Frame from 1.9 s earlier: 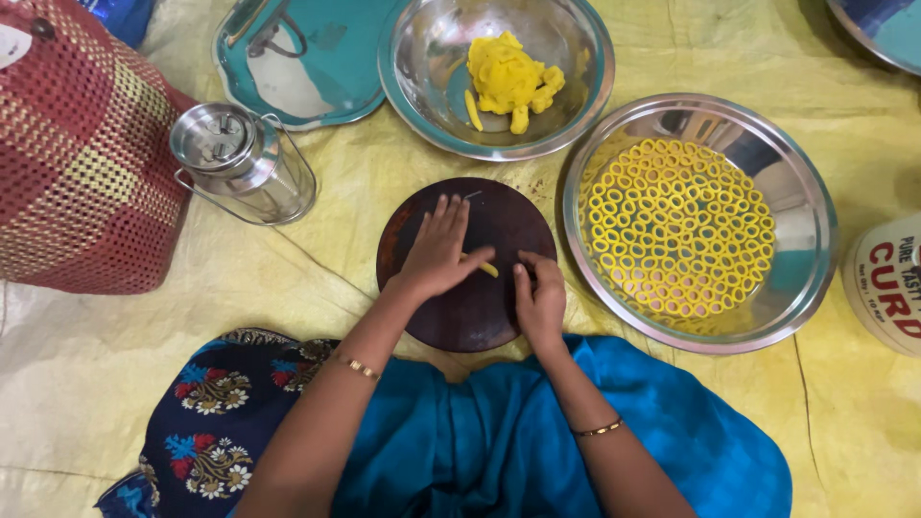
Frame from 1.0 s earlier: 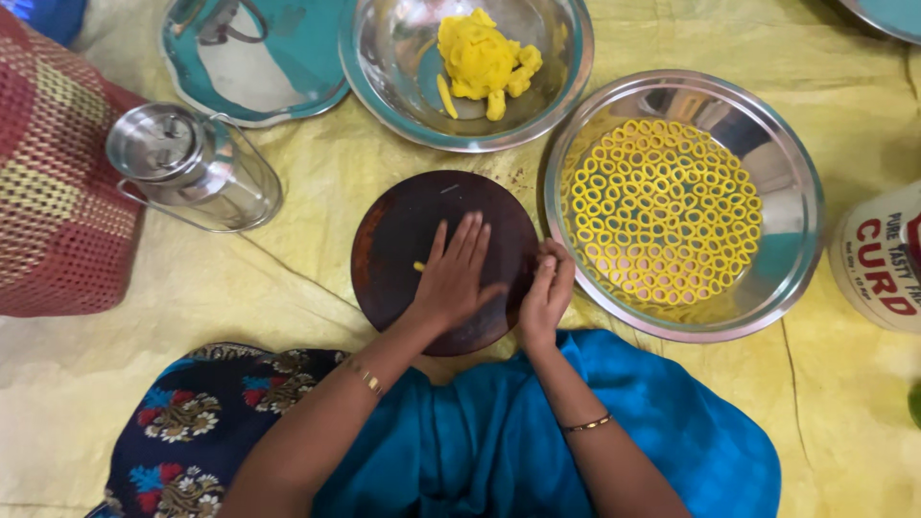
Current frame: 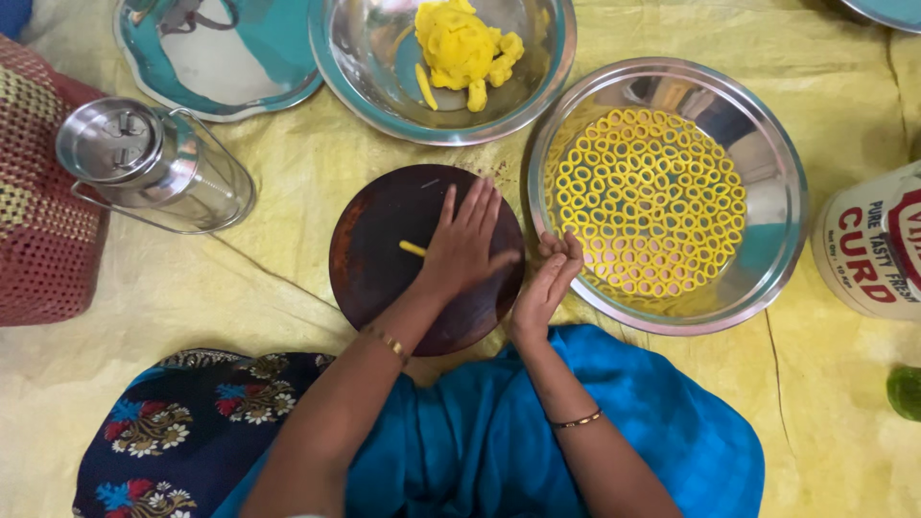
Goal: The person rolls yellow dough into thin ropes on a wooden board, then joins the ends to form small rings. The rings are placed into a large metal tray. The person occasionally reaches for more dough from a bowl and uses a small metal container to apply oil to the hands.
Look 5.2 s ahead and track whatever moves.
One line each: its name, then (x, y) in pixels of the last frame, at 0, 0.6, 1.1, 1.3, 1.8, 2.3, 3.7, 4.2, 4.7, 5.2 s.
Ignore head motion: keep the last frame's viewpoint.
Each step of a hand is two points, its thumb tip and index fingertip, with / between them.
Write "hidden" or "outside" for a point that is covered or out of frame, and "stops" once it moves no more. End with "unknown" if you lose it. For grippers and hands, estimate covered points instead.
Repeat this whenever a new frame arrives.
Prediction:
yellow dough rope: (439, 259) (433, 298) (447, 246) (445, 260) (435, 294) (451, 248) (429, 301) (442, 236) (433, 280) (447, 259)
left hand: (516, 255)/(492, 189) (498, 348)/(492, 280) (530, 236)/(512, 173) (521, 268)/(512, 206) (490, 323)/(476, 257) (520, 230)/(501, 170) (466, 343)/(450, 275) (496, 203)/(467, 152) (467, 306)/(469, 280) (502, 230)/(481, 183)

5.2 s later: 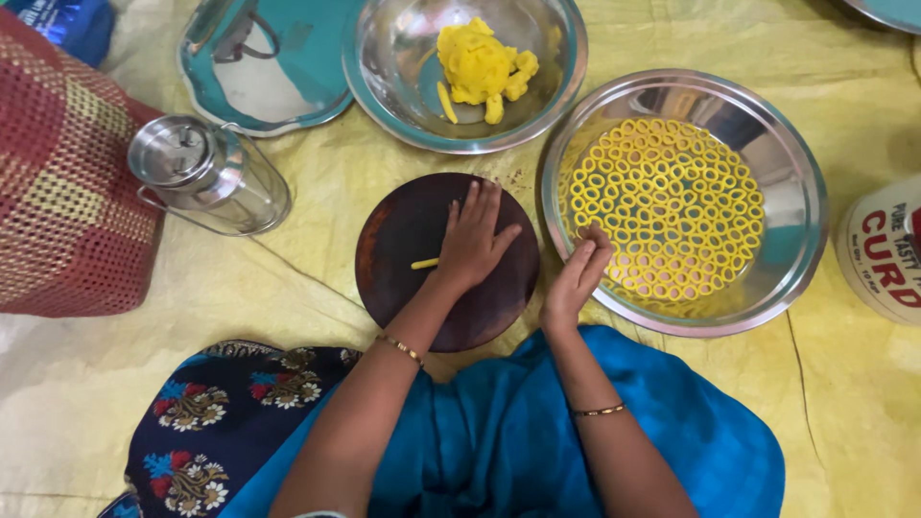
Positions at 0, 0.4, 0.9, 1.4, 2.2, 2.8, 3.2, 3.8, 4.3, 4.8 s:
yellow dough rope: (465, 258) (468, 267) (465, 255) (474, 274) (468, 247) (466, 255) (458, 239) (464, 268) (451, 239) (465, 287)
left hand: (517, 229)/(497, 185) (543, 246)/(512, 195) (534, 229)/(507, 178) (542, 285)/(524, 224) (526, 248)/(504, 190) (507, 271)/(474, 219) (495, 246)/(474, 186) (494, 304)/(463, 248) (474, 238)/(452, 186) (491, 333)/(459, 275)
right hand: (587, 245)/(589, 228) (596, 243)/(601, 225) (592, 240)/(593, 224) (586, 239)/(583, 225) (573, 236)/(572, 225) (573, 238)/(568, 229) (570, 239)/(568, 228) (569, 241)/(567, 229) (572, 241)/(577, 228) (576, 241)/(591, 224)

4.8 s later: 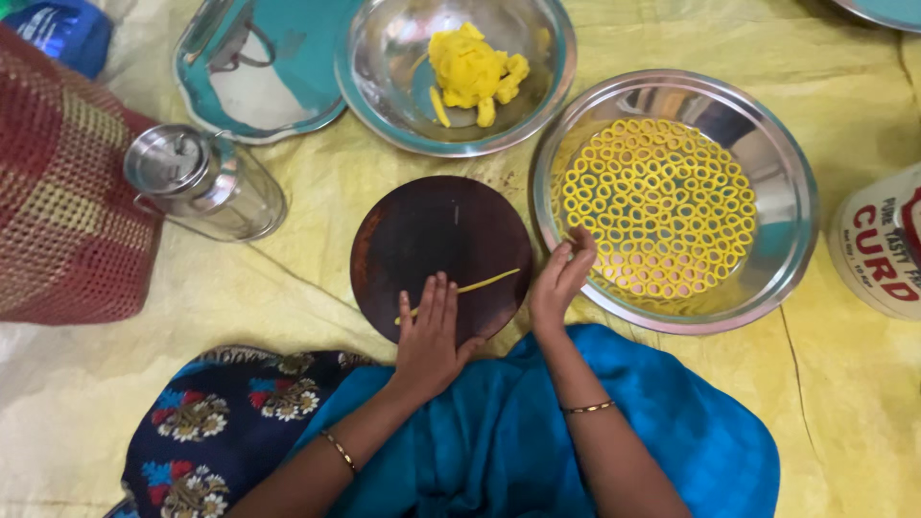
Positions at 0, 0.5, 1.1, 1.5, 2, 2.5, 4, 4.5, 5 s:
yellow dough rope: (456, 292) (434, 236) (454, 301) (435, 257) (446, 291) (435, 264) (428, 260) (422, 281) (423, 277)
left hand: (483, 338)/(450, 280) (431, 204)/(401, 161) (474, 351)/(444, 288) (417, 231)/(383, 186) (449, 321)/(431, 258) (436, 270)/(398, 224) (407, 251)/(392, 203) (385, 258)/(351, 220) (441, 276)/(442, 262)
right hand: (565, 244)/(580, 228) (560, 245)/(575, 230) (558, 244)/(573, 230) (557, 249)/(572, 232) (557, 247)/(573, 232) (558, 251)/(572, 236) (556, 253)/(569, 236) (559, 253)/(570, 239) (522, 258)/(529, 242)

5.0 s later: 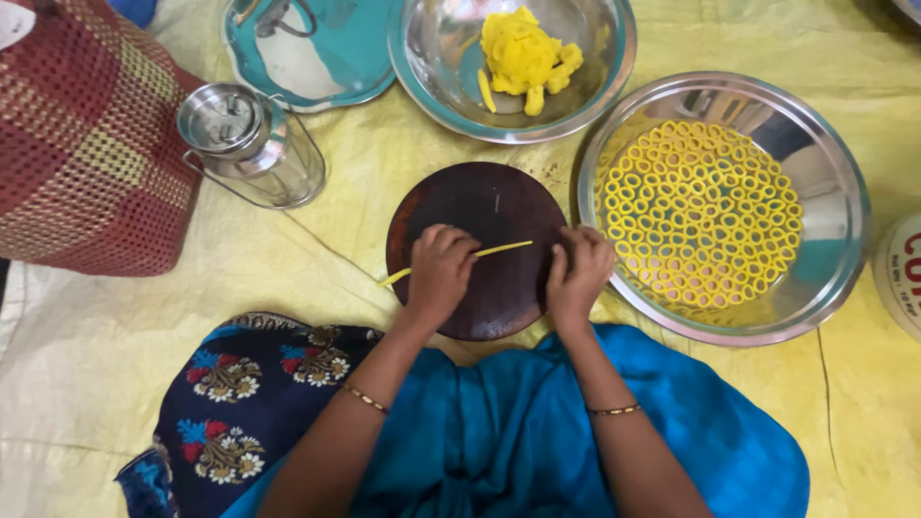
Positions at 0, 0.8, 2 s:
left hand: (473, 259)/(476, 244) (556, 228)/(518, 174) (508, 237)/(507, 227)
right hand: (558, 247)/(566, 231) (592, 242)/(606, 222) (590, 237)/(603, 222)

